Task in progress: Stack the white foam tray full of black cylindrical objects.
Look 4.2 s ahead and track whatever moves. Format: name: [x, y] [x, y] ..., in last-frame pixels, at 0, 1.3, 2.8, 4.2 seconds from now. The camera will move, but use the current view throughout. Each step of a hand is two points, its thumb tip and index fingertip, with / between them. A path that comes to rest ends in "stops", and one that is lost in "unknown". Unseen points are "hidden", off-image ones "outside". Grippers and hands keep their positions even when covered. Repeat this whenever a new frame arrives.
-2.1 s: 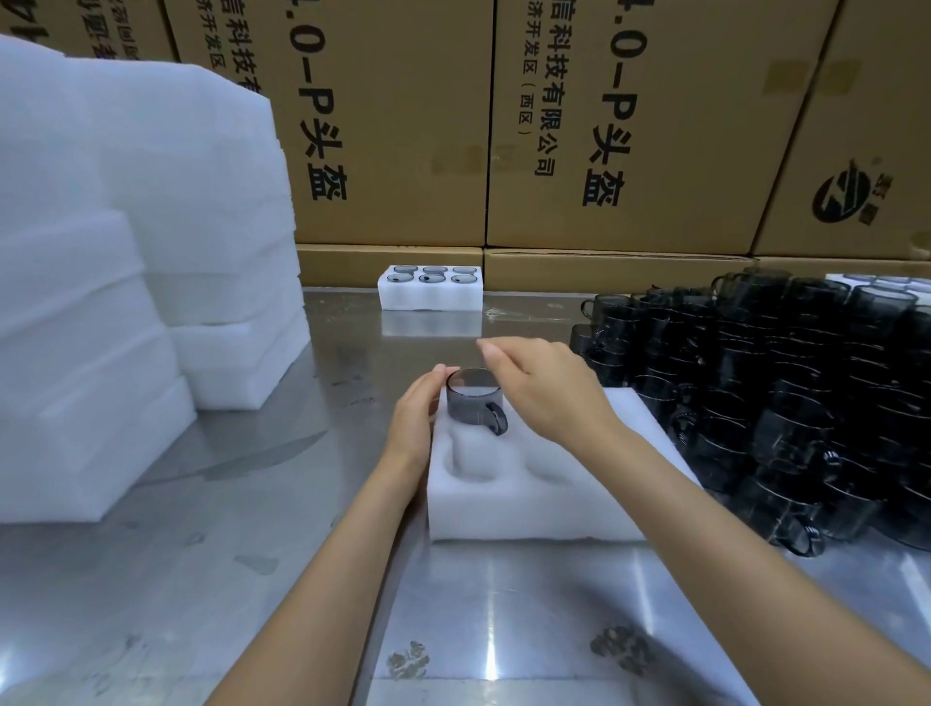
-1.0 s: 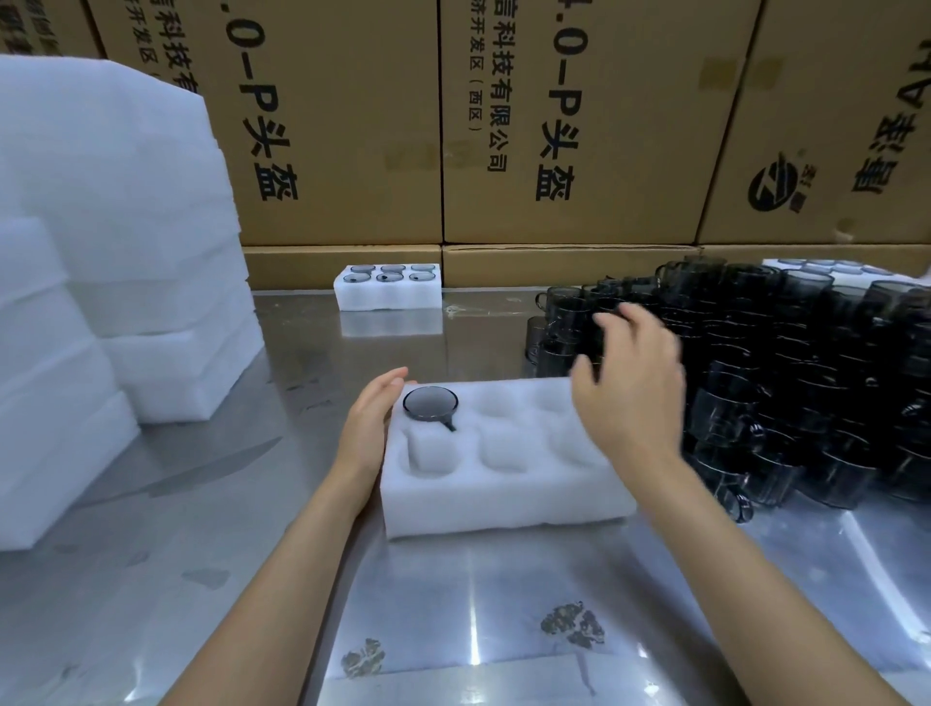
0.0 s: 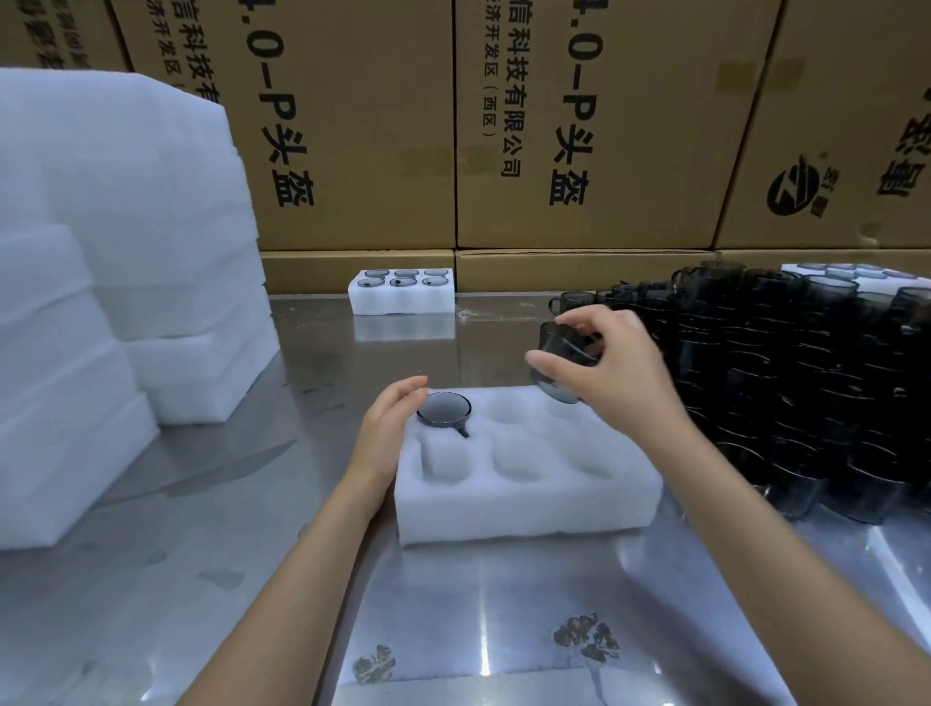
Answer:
dark glass mug: [564, 361] [507, 397] stops
dark glass mug: hidden hidden [741, 364] [524, 378]
left hand: [424, 391]/[432, 381] [472, 380]/[485, 340] [396, 390]/[410, 382] [505, 388]/[496, 329]
right hand: [528, 351]/[555, 318] [528, 379]/[509, 350] [713, 370]/[734, 341] [555, 381]/[544, 382]

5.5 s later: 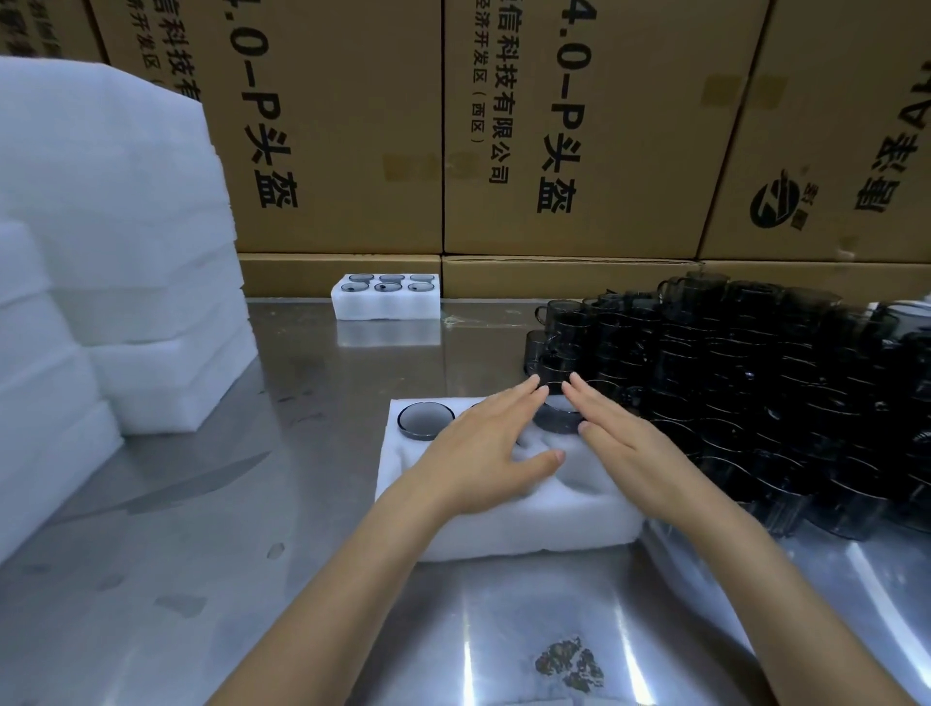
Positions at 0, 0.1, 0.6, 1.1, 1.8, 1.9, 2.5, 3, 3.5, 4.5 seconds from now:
dark glass mug: hidden hidden hidden [678, 377] [591, 453] [589, 453] [583, 451] [580, 468] stops
left hand: [561, 447]/[550, 379] [557, 449]/[547, 395] [553, 450]/[543, 401] [550, 448]/[542, 401] [516, 424]/[549, 398] [516, 425]/[549, 400] [516, 423]/[553, 399] [585, 516]/[585, 432] [578, 514]/[573, 449] [361, 386]/[383, 385]
right hand: [580, 419]/[555, 377] [575, 432]/[551, 396] [573, 414]/[560, 392] [664, 358]/[669, 354] [591, 461]/[588, 468] [584, 459]/[581, 462] [570, 477]/[571, 479] [588, 495]/[563, 427] [599, 439]/[576, 414] [651, 279]/[657, 277]

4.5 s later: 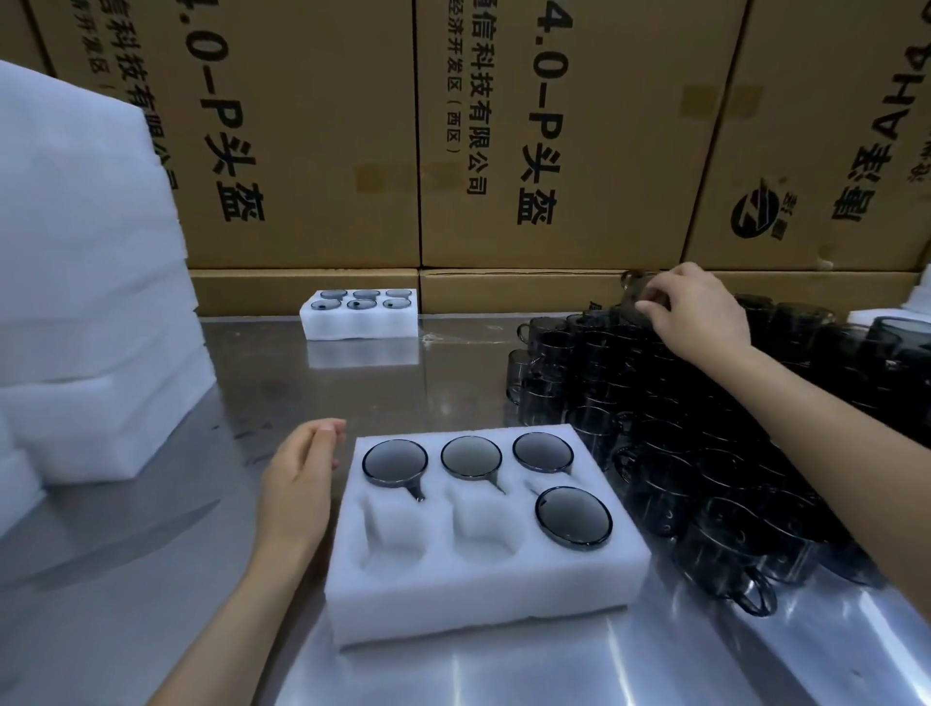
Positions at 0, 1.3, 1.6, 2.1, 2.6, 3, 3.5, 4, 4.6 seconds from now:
dark glass mug: [653, 297] [476, 514] [479, 512] [484, 524] stops
dark glass mug: hidden hidden hidden hidden outside [900, 344] [850, 343] [470, 471] [377, 479]
left hand: [322, 425]/[347, 422] [341, 438]/[361, 432] [352, 431]/[370, 422] [465, 548]/[470, 557] [324, 456]/[367, 437] [312, 451]/[365, 446] [313, 450]/[364, 445] [405, 507]/[392, 420] [330, 448]/[409, 454]
right hand: [639, 298]/[645, 295] [474, 547]/[488, 556] [468, 555]/[484, 550] [491, 571]/[468, 498] [646, 395]/[639, 366] [839, 336]/[866, 315] [809, 328]/[809, 328] [458, 406]/[483, 430] [373, 476]/[391, 411]

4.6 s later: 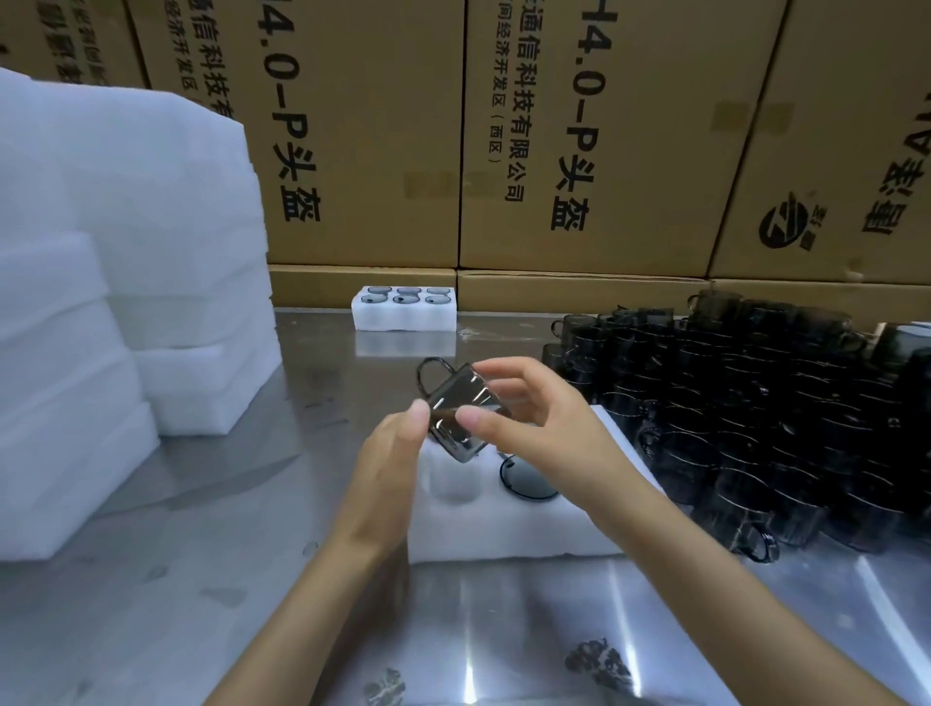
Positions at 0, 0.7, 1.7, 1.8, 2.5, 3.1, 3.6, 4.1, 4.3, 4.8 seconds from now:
white foam tray: [527, 488] [527, 488] [527, 488] [527, 488] [435, 385] [420, 269] [398, 273] [408, 277] stops
dark glass mug: [453, 425] [453, 425] [453, 425] [453, 425] [378, 344] [387, 238] [374, 255] stops
dark glass mug: [517, 425] [517, 425] [517, 425] [517, 425] [435, 346] [428, 247] [404, 256] stops
dark glass mug: [577, 423] [577, 423] [577, 423] [577, 423] [492, 346] [469, 255] [436, 257] stops
dark glass mug: [606, 474] [606, 474] [606, 474] [591, 460] [499, 374] [468, 268] [429, 262] [438, 268] stops
dark glass mug: [528, 479] [528, 479] [528, 479] [528, 479] [435, 377] [424, 261] [396, 263] [405, 267] stops
dark glass mug: [465, 412] [454, 464] [453, 479] [453, 479] [367, 377] [378, 252] [363, 263] stops
left hand: [420, 395]/[473, 411] [416, 402]/[463, 414] [450, 522]/[448, 449] [457, 527]/[412, 421] [359, 383]/[344, 379] [354, 348]/[342, 345] [368, 349]/[364, 343] stops
right hand: [456, 416]/[467, 369] [411, 491]/[432, 424] [466, 517]/[466, 444] [526, 474]/[535, 425] [507, 370]/[518, 355] [461, 271]/[470, 279] [426, 257]/[440, 273] [438, 272]/[457, 285] [439, 273]/[458, 290] [435, 284]/[458, 303]

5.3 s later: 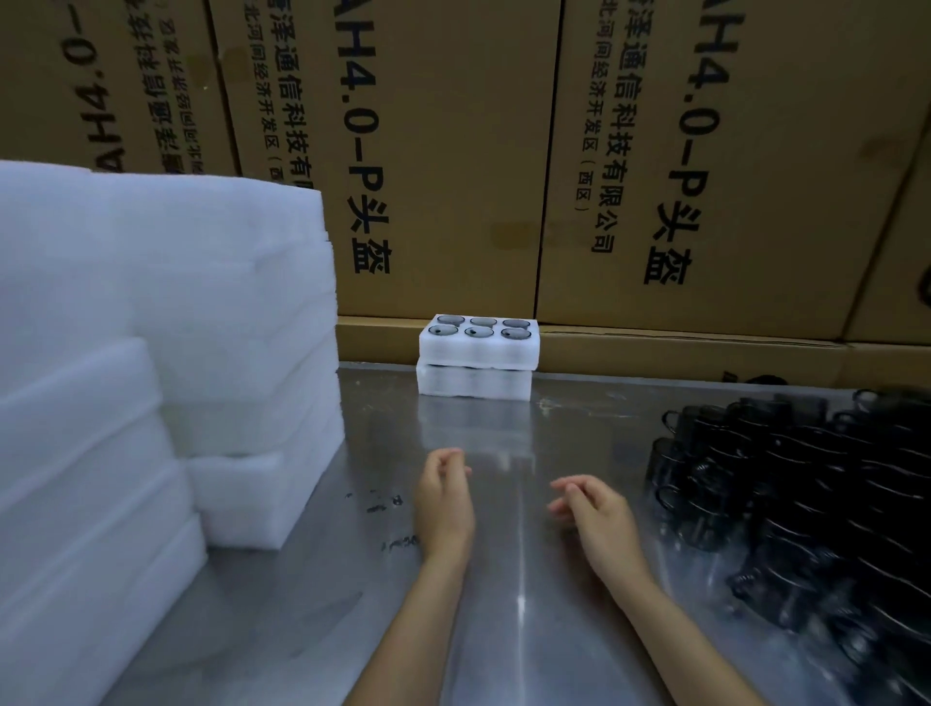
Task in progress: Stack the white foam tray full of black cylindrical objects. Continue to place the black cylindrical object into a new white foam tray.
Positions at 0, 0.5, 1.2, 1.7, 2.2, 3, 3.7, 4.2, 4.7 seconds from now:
white foam tray: [61, 226] [61, 226] outside [693, 495] outside outside outside outside outside
dark glass mug: hidden hidden hidden hidden hidden hidden outside outside [620, 639]
left hand: [454, 452]/[467, 454] [471, 583]/[467, 546] [5, 245]/outside outside/[919, 602] outside [540, 690]/[578, 695] [539, 633]/[546, 588] [552, 657]/[555, 599] [529, 640]/[529, 582]
right hand: [569, 489]/[551, 490] [616, 606]/[594, 617] [616, 622]/[596, 641] [634, 619]/[612, 635] [901, 666]/[796, 696] outside outside outside [696, 681]/[677, 669]

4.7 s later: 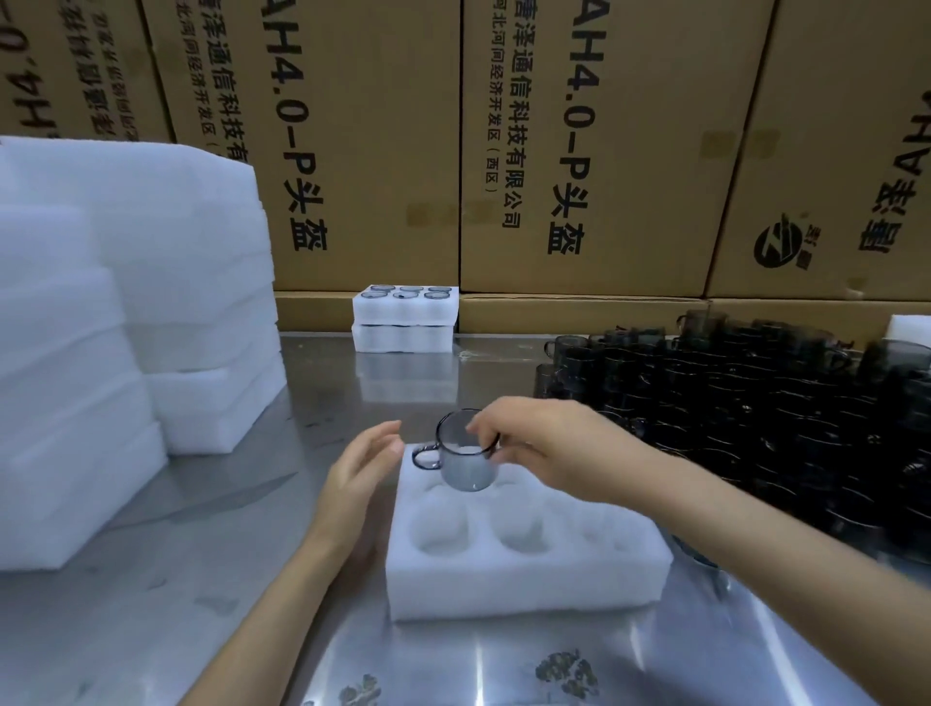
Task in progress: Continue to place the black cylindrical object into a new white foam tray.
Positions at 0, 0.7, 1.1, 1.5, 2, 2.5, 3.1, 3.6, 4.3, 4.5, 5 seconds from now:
dark glass mug: [465, 450] [446, 448] [441, 455] [441, 465] stops
dark glass mug: hidden hidden hidden hidden hidden hidden [778, 343] [716, 309] [508, 445] stops
left hand: [400, 447]/[409, 424] [427, 462]/[424, 468] [402, 443]/[422, 474] [420, 459]/[433, 414] [422, 481]/[443, 439] [413, 474]/[440, 458] [392, 443]/[401, 441] [391, 431]/[415, 451] [368, 431]/[411, 453] [384, 433]/[413, 448] [496, 430]/[500, 397]
right hand: [494, 447]/[485, 443] [448, 457]/[448, 410] [447, 467]/[442, 410] [454, 474]/[439, 415] [453, 492]/[440, 449] [490, 419]/[489, 391] [778, 346]/[791, 338] [722, 295]/[723, 302] [514, 450]/[519, 459] [506, 446]/[535, 462] [513, 473]/[508, 468]

